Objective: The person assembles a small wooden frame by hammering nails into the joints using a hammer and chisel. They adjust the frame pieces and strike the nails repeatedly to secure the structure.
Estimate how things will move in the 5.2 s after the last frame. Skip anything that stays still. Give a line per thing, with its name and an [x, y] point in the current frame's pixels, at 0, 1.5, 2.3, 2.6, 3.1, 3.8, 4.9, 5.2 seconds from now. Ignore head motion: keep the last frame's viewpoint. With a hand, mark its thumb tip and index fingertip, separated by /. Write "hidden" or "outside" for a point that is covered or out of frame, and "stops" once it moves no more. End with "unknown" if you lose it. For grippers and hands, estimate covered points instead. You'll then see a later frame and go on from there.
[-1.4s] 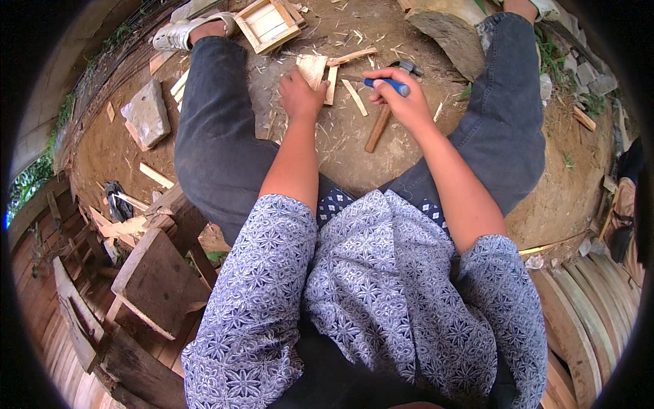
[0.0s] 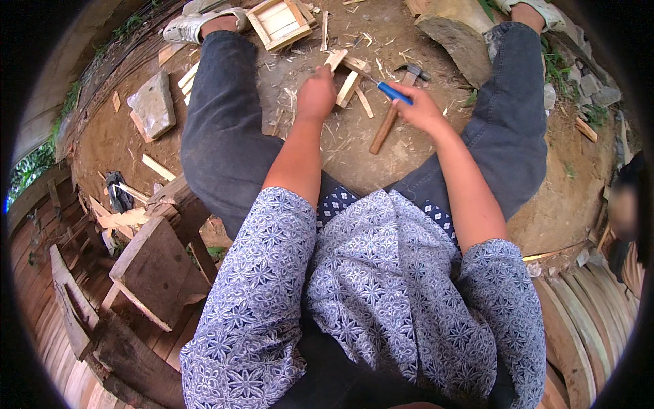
blue-handled chisel: [384, 88] [385, 94] [383, 95] [375, 85] [370, 76] [369, 78] [364, 72] [348, 70]
claw hammer with wooden handle: [394, 108] [394, 108] [394, 108] [394, 108] [394, 108] [398, 107] [406, 89] [388, 101]
small open square wooden frame: [345, 76] [356, 83] [354, 100] [355, 97] [356, 86] hidden [365, 83] [360, 92]
left hand: [330, 77]/[325, 75] [338, 79]/[330, 77] [340, 96]/[341, 88] [341, 94]/[342, 86] [363, 83]/[366, 66] [370, 85]/[366, 72] [376, 76]/[365, 65] [364, 68]/[362, 67]
right hand: [390, 104]/[388, 86] [390, 105]/[383, 88] [394, 103]/[388, 93] [383, 90]/[378, 81] [366, 81]/[367, 72] [390, 107]/[404, 113] [392, 85]/[399, 97] [357, 98]/[383, 106]

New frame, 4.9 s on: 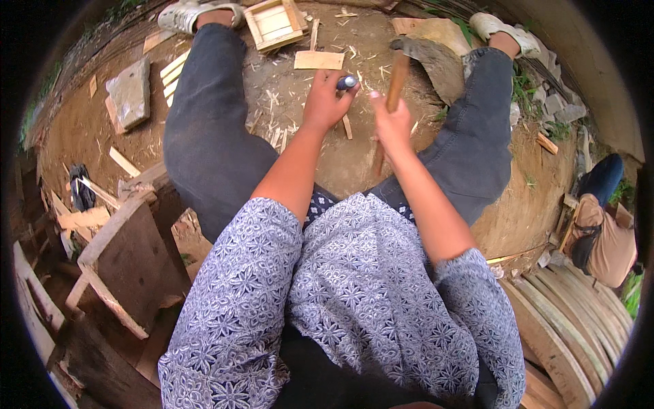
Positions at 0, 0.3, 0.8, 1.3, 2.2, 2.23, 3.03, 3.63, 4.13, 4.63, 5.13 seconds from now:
blue-handled chisel: [345, 83] [330, 79] [292, 81] [272, 100] [295, 86] [297, 87] [301, 81] [306, 70] [304, 57] [297, 65] [289, 78]
claw hammer with wooden handle: [392, 98] [363, 111] [358, 105] [375, 101] [371, 104] [372, 105] [370, 106] [367, 109] [361, 110] [359, 111] [356, 115]
small open square wooden frame: [345, 93] [339, 101] [337, 102] [351, 109] [342, 100] [341, 101] [341, 99] [348, 91] [339, 80] [337, 84] [329, 93]
left hand: [357, 87]/[347, 76] [346, 78]/[343, 78] [304, 75]/[300, 77] [279, 87]/[280, 94] [310, 88]/[300, 94] [314, 92]/[303, 96] [325, 80]/[313, 84] [330, 69]/[318, 72] [321, 50]/[315, 61] [314, 56]/[309, 68] [308, 83]/[297, 76]
right hand: [374, 95]/[377, 108] [336, 106]/[357, 117] [331, 101]/[352, 111] [357, 108]/[371, 114] [358, 102]/[362, 109] [358, 102]/[362, 109] [366, 97]/[360, 105] [369, 94]/[355, 99] [365, 90]/[348, 96] [355, 91]/[350, 97] [345, 105]/[344, 111]

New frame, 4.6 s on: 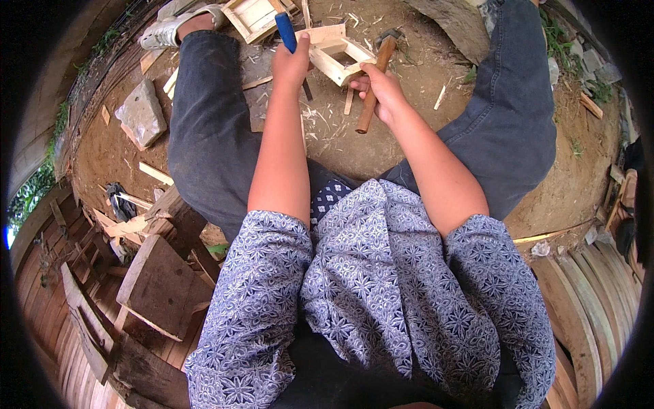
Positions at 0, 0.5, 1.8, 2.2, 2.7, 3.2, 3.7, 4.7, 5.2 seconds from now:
blue-handled chisel: [292, 48] [291, 61] [305, 49] [296, 62] [294, 60] [287, 39] [288, 35] [299, 19] [299, 18]
claw hammer with wooden handle: [375, 81] [374, 85] [367, 86] [360, 91] [352, 81] [351, 83] [352, 80] [358, 75] [364, 94]
small open square wooden frame: [341, 58] [337, 68] [315, 27] [309, 44] [308, 45] [306, 41] [307, 35] [317, 26] [317, 24]
left hand: [307, 34]/[307, 47] [312, 61]/[299, 57] [335, 48]/[325, 43] [325, 64]/[311, 56] [319, 65]/[307, 57] [313, 50]/[308, 49] [316, 31]/[298, 39] [306, 12]/[305, 26] [306, 12]/[305, 29]
right hand: [363, 61]/[361, 68] [357, 78]/[359, 83] [353, 82]/[359, 92] [350, 82]/[355, 95] [345, 78]/[347, 82] [343, 80]/[347, 85] [347, 79]/[348, 87] [355, 80]/[356, 83] [358, 89]/[359, 90]

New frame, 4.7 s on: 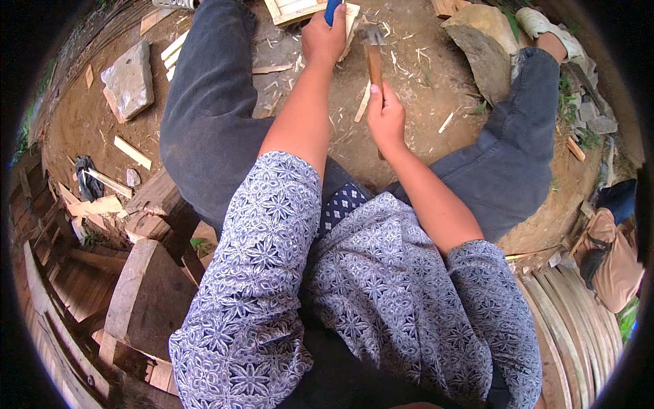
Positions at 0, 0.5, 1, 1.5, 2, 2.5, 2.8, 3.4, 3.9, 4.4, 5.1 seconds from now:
blue-handled chisel: [332, 14] [332, 13] [325, 18] [320, 23] [320, 20] [321, 21] [305, 35] [325, 48] [330, 46] [337, 42] [351, 59]
claw hammer with wooden handle: [376, 84] [374, 103] [383, 98] [391, 82] [388, 79] [384, 87] [402, 85] [421, 65] [428, 47] [460, 101] [444, 102]
small open square wooden frame: [347, 26] [348, 24] [343, 32] [339, 35] [341, 32] [348, 29] [345, 43] [351, 68] [359, 62] [356, 64] [371, 87]
left hand: [343, 10]/[333, 22] [344, 9]/[333, 25] [338, 14]/[327, 24] [331, 18]/[323, 29] [331, 15]/[325, 26] [329, 17]/[324, 28] [303, 32]/[323, 44] [339, 54]/[321, 56] [344, 52]/[329, 55] [343, 55]/[329, 47] [358, 71]/[340, 66]
right hand: [374, 88]/[370, 91] [371, 96]/[370, 97] [380, 92]/[375, 101] [390, 77]/[379, 89] [386, 73]/[381, 71] [382, 77]/[374, 82] [392, 80]/[391, 78] [457, 63]/[423, 55] [478, 64]/[444, 41] [507, 77]/[484, 70] [478, 63]/[464, 63]

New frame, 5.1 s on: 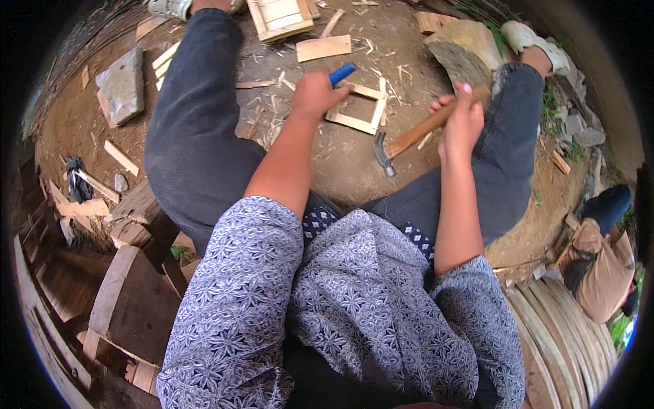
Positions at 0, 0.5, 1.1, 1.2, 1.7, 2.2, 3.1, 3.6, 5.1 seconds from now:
blue-handled chisel: [338, 77] [343, 77] [343, 78] [344, 78] [353, 84] [291, 79] stops
claw hammer with wooden handle: [429, 125] [412, 75] [410, 67] [412, 68] [424, 93] [399, 105] [407, 152] [410, 161] [396, 150]
small open square wooden frame: [357, 106] [357, 107] [358, 106] [360, 106] [363, 112] [355, 125] [364, 131] [363, 129] [347, 121]
left hand: [344, 90]/[327, 84] [345, 90]/[331, 83] [347, 90]/[333, 81] [348, 89]/[335, 81] [361, 94]/[343, 82] [372, 93]/[352, 82] [370, 100]/[357, 111] [365, 100]/[353, 110] [355, 104]/[356, 101]
right hand: [466, 85]/[452, 84] [423, 26]/[423, 35] [423, 18]/[423, 27] [425, 17]/[424, 26] [440, 60]/[437, 61] [401, 85]/[400, 78] [428, 176]/[435, 173] [425, 187]/[430, 186] [419, 185]/[419, 170]

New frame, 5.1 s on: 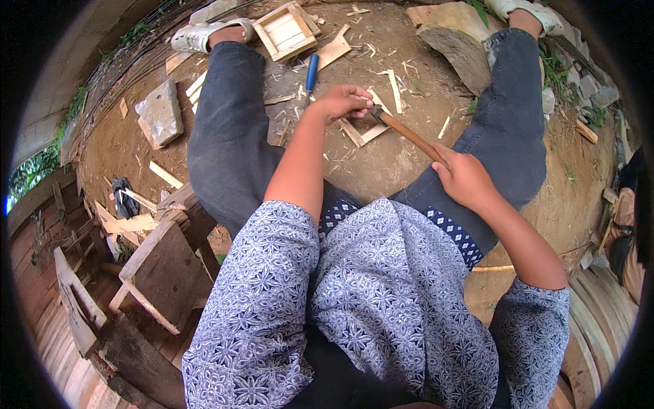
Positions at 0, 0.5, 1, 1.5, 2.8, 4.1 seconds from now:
claw hammer with wooden handle: [411, 136] [414, 141] [410, 140] [425, 145] [419, 119] [401, 112]
left hand: [370, 103]/[372, 101] [372, 108]/[368, 109] [297, 37]/[296, 38] [367, 107]/[362, 93] [370, 107]/[376, 94] [377, 97]/[369, 96]
right hand: [438, 165]/[436, 152] [438, 167]/[432, 146] [433, 165]/[427, 145] [445, 162]/[440, 156] [433, 106]/[440, 112] [418, 106]/[427, 106]

